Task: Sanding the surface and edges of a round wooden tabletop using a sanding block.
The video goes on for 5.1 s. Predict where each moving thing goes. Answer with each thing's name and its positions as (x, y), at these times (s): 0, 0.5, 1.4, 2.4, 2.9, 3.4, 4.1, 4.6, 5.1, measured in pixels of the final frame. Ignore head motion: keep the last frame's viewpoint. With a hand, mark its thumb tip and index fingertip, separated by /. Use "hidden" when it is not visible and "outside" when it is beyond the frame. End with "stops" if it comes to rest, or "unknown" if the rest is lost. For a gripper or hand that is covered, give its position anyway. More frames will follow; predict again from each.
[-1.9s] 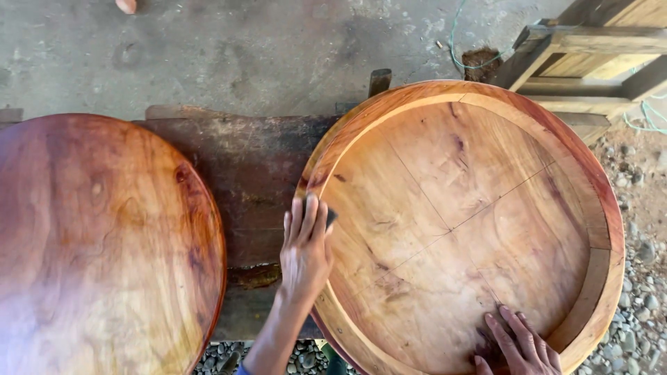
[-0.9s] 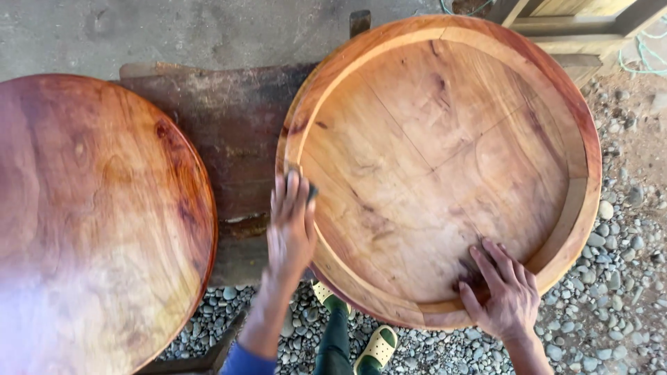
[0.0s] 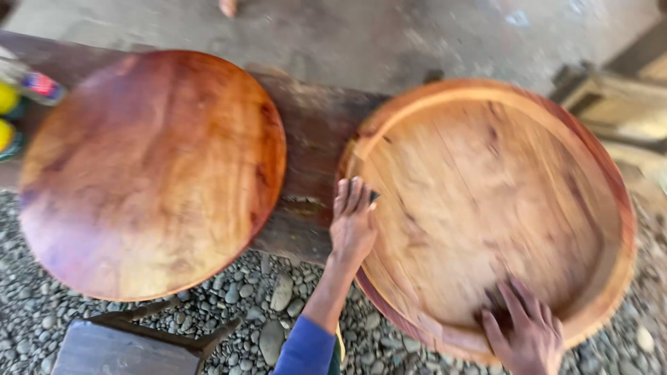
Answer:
round wooden tabletop with raised rim: (488, 221) (492, 224) (475, 212) (424, 247) (432, 206) (439, 186) (451, 179) (447, 182) (445, 176)
small gray sanding block: (370, 197) (392, 149) (543, 157) (543, 157) (543, 157) (528, 212) (605, 268) outside (515, 334)
left hand: (370, 203)/(362, 185) (386, 188)/(382, 166) (358, 178)/(338, 169) unknown
right hand: (484, 314)/(501, 282) (487, 312)/(504, 290) (545, 301)/(596, 298) (556, 259)/(573, 248) (538, 168)/(548, 144) (540, 268)/(585, 260) (547, 272)/(586, 265) (548, 267)/(587, 259) (550, 260)/(587, 249)

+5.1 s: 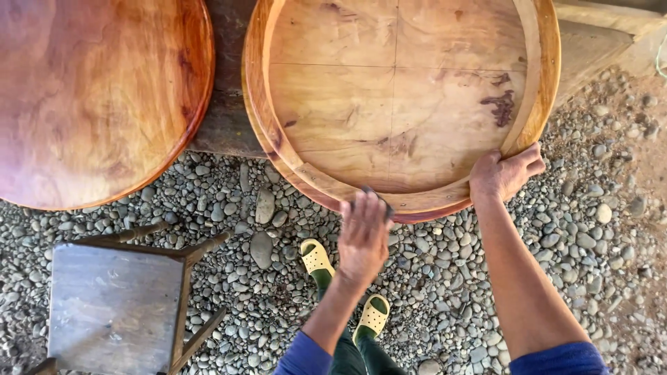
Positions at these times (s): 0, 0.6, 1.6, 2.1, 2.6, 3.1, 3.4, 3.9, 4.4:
round wooden tabletop with raised rim: (400, 75) (413, 73) (417, 67) (425, 72) (410, 77) (394, 75) (404, 70) (409, 60) (409, 56)
small gray sanding block: (375, 201) (295, 162) (248, 76) (223, 64) (202, 122) (346, 199) (265, 180) (210, 198) (240, 230)
left hand: (363, 200)/(363, 194) (325, 169)/(320, 156) (286, 104)/(275, 91) (275, 94)/(268, 82) (312, 177)/(310, 165) (400, 216)/(401, 200) (347, 185)/(339, 174) (297, 183)/(283, 170) (320, 198)/(306, 185)
right hand: (498, 157)/(536, 143) (504, 163)/(543, 145) (512, 157)/(551, 134) (518, 158)/(558, 138) (515, 158)/(558, 141) (511, 152)/(552, 133) (513, 153)/(544, 138) (514, 153)/(551, 132) (516, 143)/(549, 126)

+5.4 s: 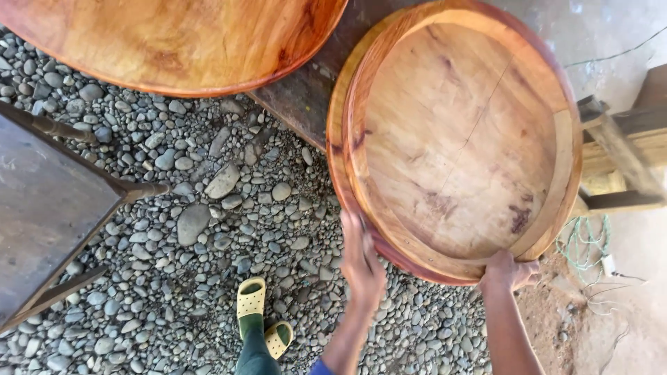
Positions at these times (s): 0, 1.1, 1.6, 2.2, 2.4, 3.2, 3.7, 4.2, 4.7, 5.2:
round wooden tabletop with raised rim: (455, 143) (457, 144) (458, 151) (453, 147) (458, 151) (456, 147) (455, 152) (455, 153) (454, 153) (457, 158)
small gray sanding block: (364, 227) (392, 254) (364, 221) (383, 219) (367, 189) (380, 220) (357, 158) (352, 136) (348, 111) (369, 82)
left hand: (365, 231)/(353, 209) (399, 259)/(382, 246) (372, 234)/(355, 220) (389, 227)/(372, 213) (375, 207)/(360, 190) (379, 227)/(371, 209) (356, 170)/(354, 146) (348, 151)/(352, 127) (343, 127)/(348, 104) (356, 104)/(361, 76)
right hand: (502, 257)/(532, 257) (446, 240)/(444, 202) (446, 236)/(443, 201) (445, 237)/(447, 204) (445, 240)/(447, 208) (447, 240)/(451, 208) (450, 243)/(454, 212) (450, 248)/(455, 216) stops

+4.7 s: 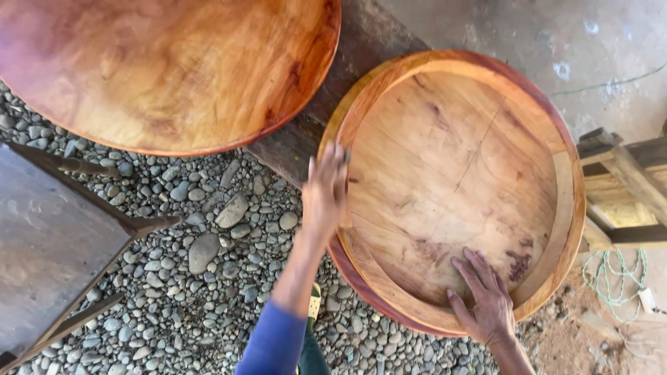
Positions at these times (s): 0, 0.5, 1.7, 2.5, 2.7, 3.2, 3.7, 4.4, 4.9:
round wooden tabletop with raised rim: (453, 194) (458, 198) (464, 206) (453, 223) (447, 243) (437, 253) (451, 230) (445, 222) (444, 215)
small gray sanding block: (343, 157) (362, 129) (391, 105) (378, 103) (337, 154) (310, 293) (337, 291) (336, 287) (341, 291)
left hand: (338, 173)/(343, 151) (351, 150)/(355, 124) (388, 120)/(382, 90) (380, 124)/(370, 105) (348, 174)/(331, 148) (331, 292)/(302, 284) (354, 282)/(331, 285) (353, 285)/(318, 284) (358, 299)/(337, 293)
right hand: (451, 293)/(456, 258) (451, 294)/(457, 259) (470, 283)/(526, 272) (512, 330)/(563, 325) (518, 323)/(562, 309) (539, 267)/(561, 231) (536, 214)/(558, 176) (531, 252)/(558, 239) (528, 236)/(554, 209)

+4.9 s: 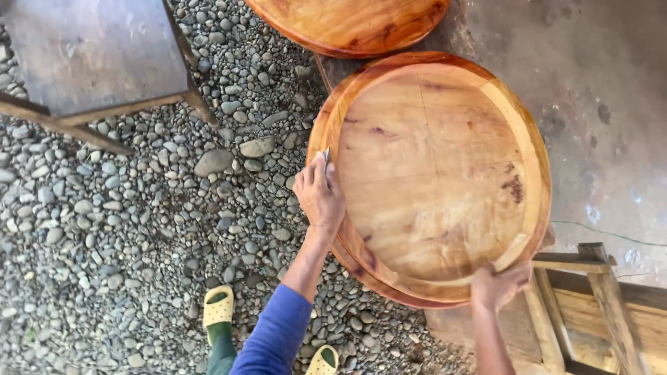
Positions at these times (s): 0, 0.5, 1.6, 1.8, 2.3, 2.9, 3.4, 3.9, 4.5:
round wooden tabletop with raised rim: (429, 179) (420, 178) (418, 173) (419, 176) (419, 176) (419, 176) (400, 183) (402, 190) (408, 177)
small gray sanding block: (325, 158) (327, 195) (306, 235) (369, 307) (362, 303) (354, 297) (309, 245) (269, 192) (305, 236)
left hand: (331, 174)/(322, 158) (326, 212)/(315, 194) (318, 251)/(308, 233) (367, 306)/(353, 292) (363, 304)/(350, 290) (350, 290)/(338, 279) (311, 252)/(299, 236) (278, 196)/(274, 185) (308, 239)/(299, 224)
right hand: (485, 271)/(521, 262) (449, 249)/(455, 240) (453, 255)/(463, 244) (451, 256)/(462, 245) (450, 255)/(460, 243) (450, 252)/(460, 240) (458, 249)/(488, 234) (469, 283)/(481, 266) (477, 257)/(487, 241)

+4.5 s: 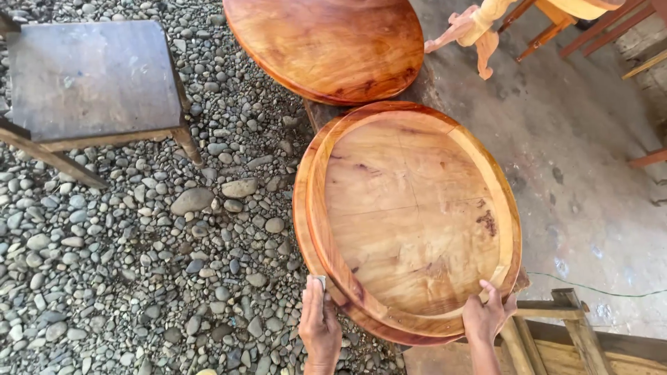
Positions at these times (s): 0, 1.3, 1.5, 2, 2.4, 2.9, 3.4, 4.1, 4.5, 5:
round wooden tabletop with raised rim: (409, 223) (428, 242) (422, 239) (416, 242) (416, 250) (419, 246) (422, 241) (439, 264) (441, 272) (441, 281)
small gray sanding block: (319, 283) (310, 266) (315, 280) (297, 261) (331, 340) (319, 300) (324, 237) (338, 257) (352, 231) (347, 354)
left hand: (322, 287)/(313, 271) (313, 270)/(303, 254) (322, 292)/(315, 275) (298, 275)/(288, 251) (330, 339)/(321, 325) (311, 297)/(310, 280) (319, 253)/(322, 231) (337, 257)/(336, 239) (344, 238)/(349, 221) (323, 319)/(344, 310)
right hand: (476, 299)/(483, 282) (439, 313)/(443, 314) (399, 264)/(407, 237) (393, 259)/(407, 229) (394, 260)/(407, 232) (397, 255)/(412, 225) (399, 254)/(414, 225) (399, 267)/(415, 243) (401, 276)/(416, 254) (399, 285)/(414, 265)

